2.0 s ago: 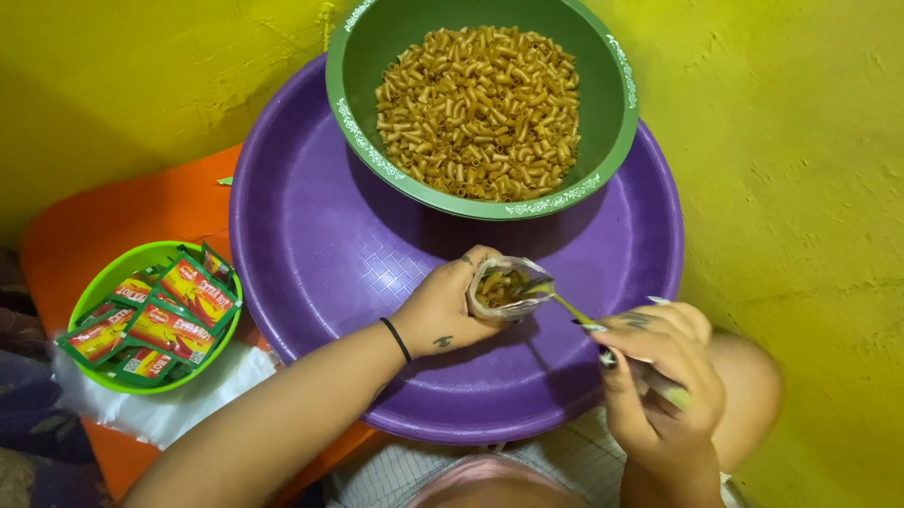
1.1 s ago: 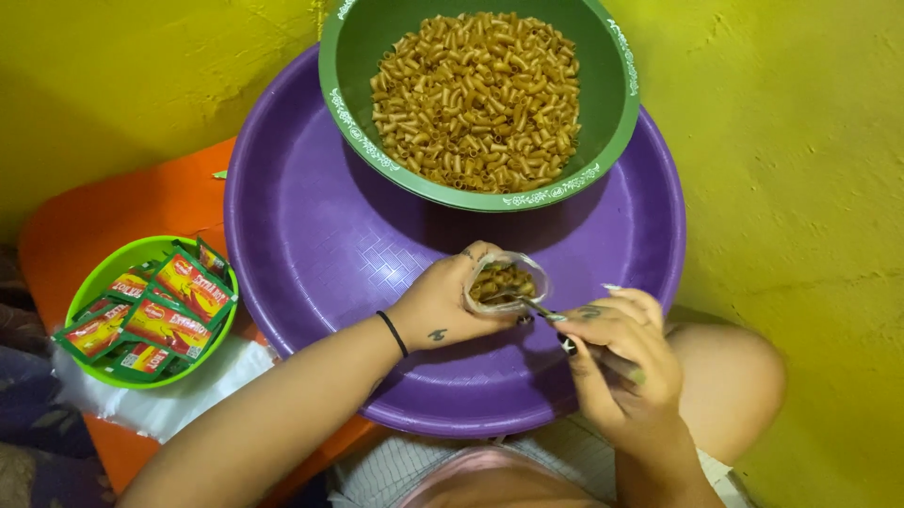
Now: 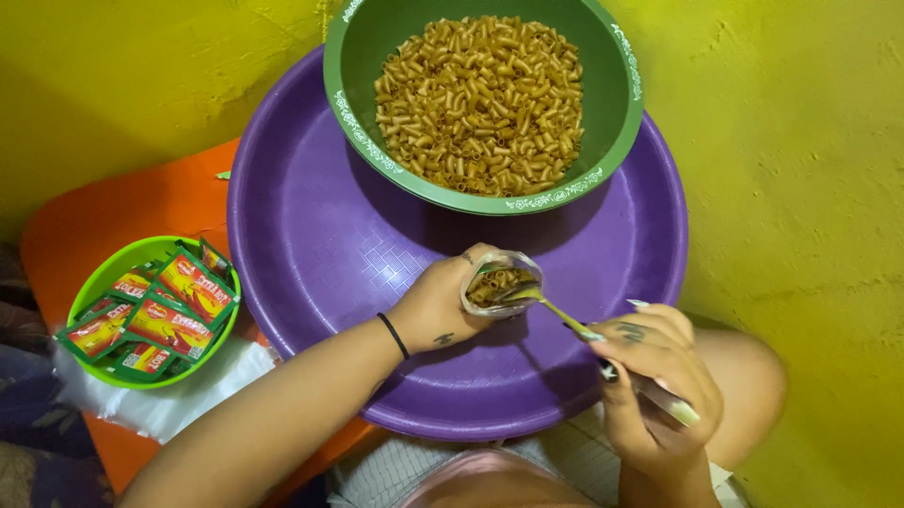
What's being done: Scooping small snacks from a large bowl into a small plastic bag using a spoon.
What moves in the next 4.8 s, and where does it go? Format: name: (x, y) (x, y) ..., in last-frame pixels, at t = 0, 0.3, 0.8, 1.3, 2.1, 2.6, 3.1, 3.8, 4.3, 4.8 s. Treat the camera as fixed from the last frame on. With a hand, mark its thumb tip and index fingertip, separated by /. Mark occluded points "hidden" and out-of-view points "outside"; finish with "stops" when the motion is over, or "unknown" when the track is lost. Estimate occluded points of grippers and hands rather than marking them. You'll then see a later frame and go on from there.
metal spoon: (593, 340) (557, 340) (579, 340) (595, 332) (590, 333) (579, 335) (565, 336) (583, 333) (580, 336) (529, 255)
small clear plastic bag of snacks: (500, 285) (504, 285) (506, 288) (505, 285) (502, 284) (501, 281) (500, 286) (504, 282) (508, 296) (488, 270)
left hand: (502, 315)/(507, 268) (509, 329)/(508, 263) (505, 322)/(503, 269) (516, 332)/(503, 259) (505, 332)/(506, 261) (505, 324)/(507, 264) (505, 322)/(503, 270) (503, 339)/(511, 265) (506, 330)/(512, 281) (485, 300)/(493, 251)
right hand: (594, 365)/(594, 348) (553, 362)/(552, 341) (579, 361)/(580, 345) (592, 357)/(600, 347) (588, 350)/(591, 341) (577, 352)/(577, 342) (561, 356)/(563, 341) (579, 351)/(584, 339) (573, 349)/(572, 336) (515, 254)/(520, 252)

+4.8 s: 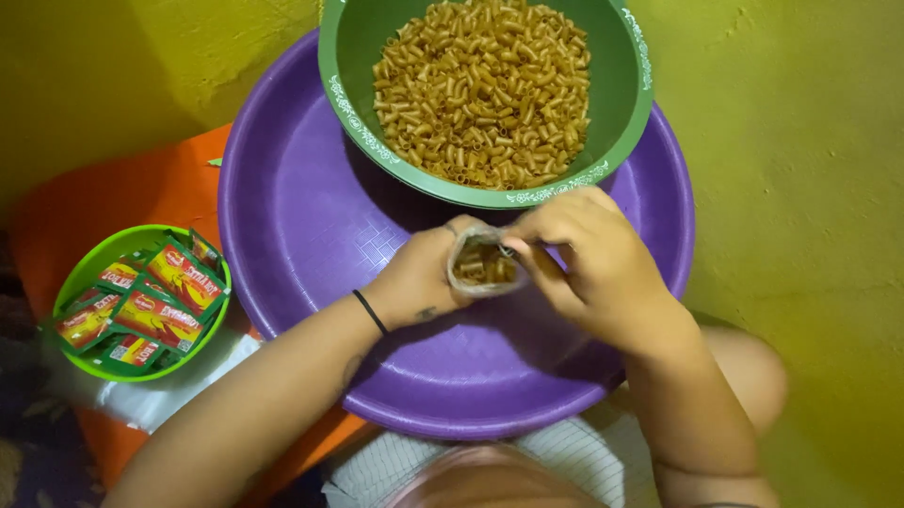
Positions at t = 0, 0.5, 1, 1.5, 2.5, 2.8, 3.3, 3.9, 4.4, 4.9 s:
metal spoon: (525, 247) (483, 229) (480, 247) (486, 241) (512, 240) (509, 233) (532, 144) (565, 135) (534, 240) (519, 242)
small clear plastic bag of snacks: (486, 264) (466, 248) (463, 248) (465, 250) (473, 246) stops
left hand: (482, 294)/(491, 245) (488, 281)/(483, 250) (492, 298)/(470, 261) (485, 294)/(474, 256) (486, 285)/(468, 243) stops
right hand: (511, 247)/(517, 245) (477, 217)/(479, 222) (468, 245)/(465, 238) (478, 234)/(474, 226) (499, 241)/(490, 227) (497, 224)/(494, 221) (543, 127)/(534, 154) (609, 97)/(584, 118) (525, 246)/(526, 240) (508, 240)/(511, 233)

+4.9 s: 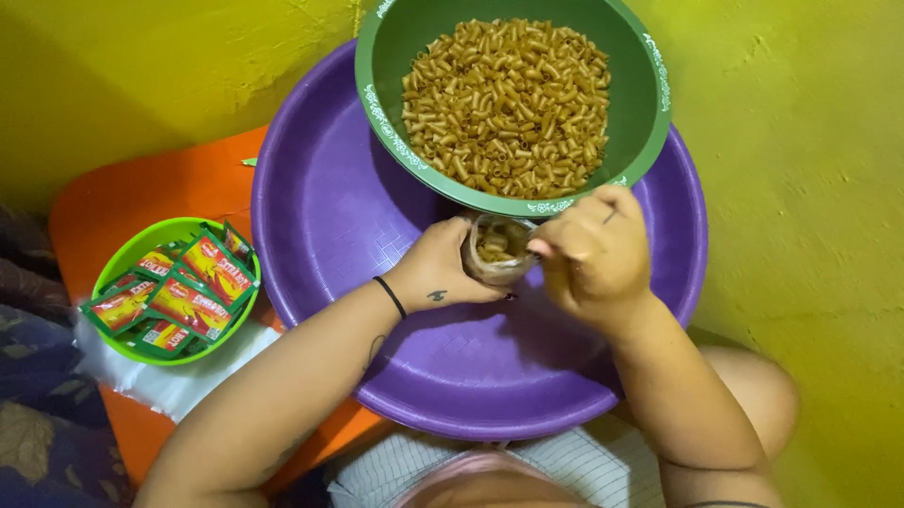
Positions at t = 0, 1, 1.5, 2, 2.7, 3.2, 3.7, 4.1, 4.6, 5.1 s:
metal spoon: (544, 246) (519, 266) (525, 265) (527, 267) (541, 269) (519, 267) (540, 263) (530, 255) stops
right hand: (534, 243)/(536, 237) (507, 265)/(506, 255) (508, 265)/(510, 255) (511, 273)/(507, 256) (524, 269)/(523, 251) (504, 274)/(508, 261) (528, 267)/(525, 255) (516, 257)/(517, 250) (515, 262)/(514, 252) (516, 255)/(515, 253)

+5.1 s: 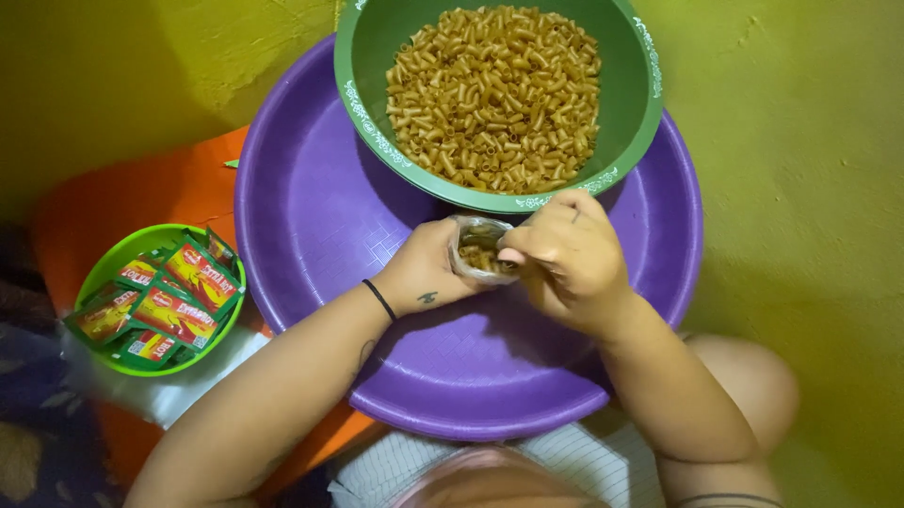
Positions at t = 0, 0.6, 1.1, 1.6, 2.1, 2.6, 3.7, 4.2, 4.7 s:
metal spoon: (518, 254) (552, 156) (582, 148) (582, 229) (546, 255) (541, 249) (501, 250) (485, 239) (494, 243)
small clear plastic bag of snacks: (483, 250) (496, 251) (495, 253) (495, 248) (491, 255) (492, 258) (473, 247) (460, 237) (459, 239)
left hand: (504, 284)/(493, 245) (508, 312)/(497, 243) (507, 311)/(492, 246) (501, 308)/(493, 240) (502, 291)/(495, 251) (501, 291)/(493, 246) (479, 302)/(462, 235) (482, 284)/(468, 236) (478, 283)/(472, 241)
right hand: (504, 252)/(505, 250) (567, 137)/(564, 148) (618, 113)/(600, 133) (598, 225)/(586, 240) (538, 252)/(527, 240) (527, 255)/(520, 242) (479, 247)/(485, 233) (471, 239)/(468, 227) (477, 244)/(482, 236)

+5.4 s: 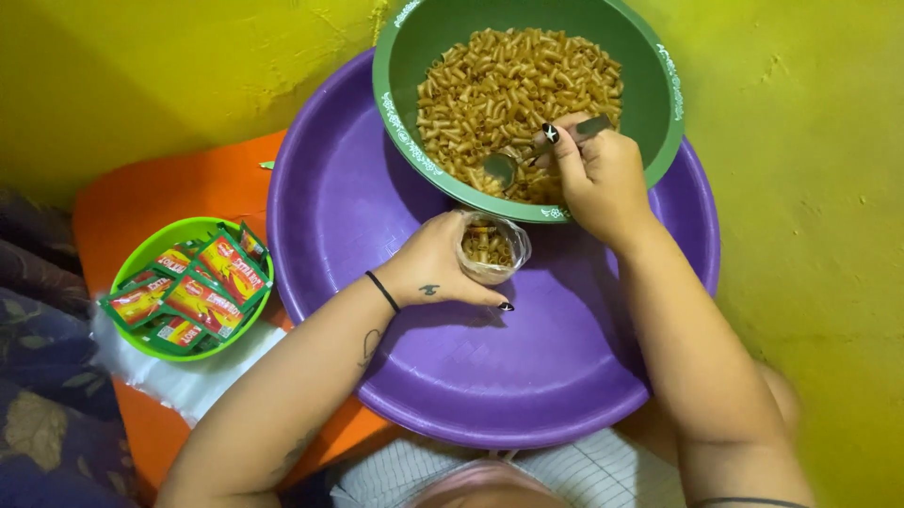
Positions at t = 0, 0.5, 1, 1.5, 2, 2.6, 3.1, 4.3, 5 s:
metal spoon: (545, 150) (549, 125) (556, 151) (513, 269) (542, 213) (530, 225) (510, 242) (537, 250) (511, 241)
left hand: (508, 315)/(495, 236) (493, 293)/(487, 244) (491, 285)/(480, 248) (496, 295)/(489, 246) (506, 292)/(500, 244) (500, 306)/(492, 248) (500, 296)/(488, 247) (488, 289)/(486, 215) (500, 301)/(487, 233)
right hand: (553, 132)/(541, 146) (575, 81)/(556, 106) (578, 110)/(555, 145) (499, 258)/(503, 246) (551, 198)/(534, 200) (525, 217)/(517, 207) (501, 237)/(500, 224) (528, 250)/(517, 236) (509, 236)/(504, 228)

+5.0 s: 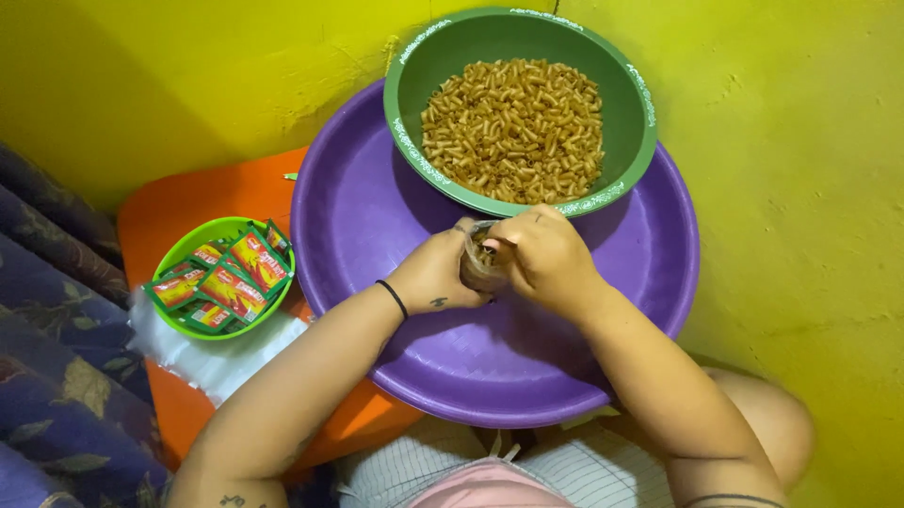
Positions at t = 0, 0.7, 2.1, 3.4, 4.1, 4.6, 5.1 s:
metal spoon: (497, 244) (513, 250) (475, 230) (526, 168) (545, 158) (519, 224) (499, 252)
small clear plastic bag of snacks: (483, 257) (484, 270) (457, 259) (460, 252) (459, 259) (461, 258) (457, 273)
left hand: (491, 302)/(479, 241) (467, 306)/(472, 248) (455, 290)/(453, 230) (462, 291)/(412, 219) (459, 298)/(448, 239) stops
right hand: (495, 240)/(491, 233) (505, 247)/(499, 234) (470, 225)/(462, 220) (535, 155)/(535, 161) (563, 124)/(553, 142) (525, 222)/(517, 216) (490, 250)/(486, 248)

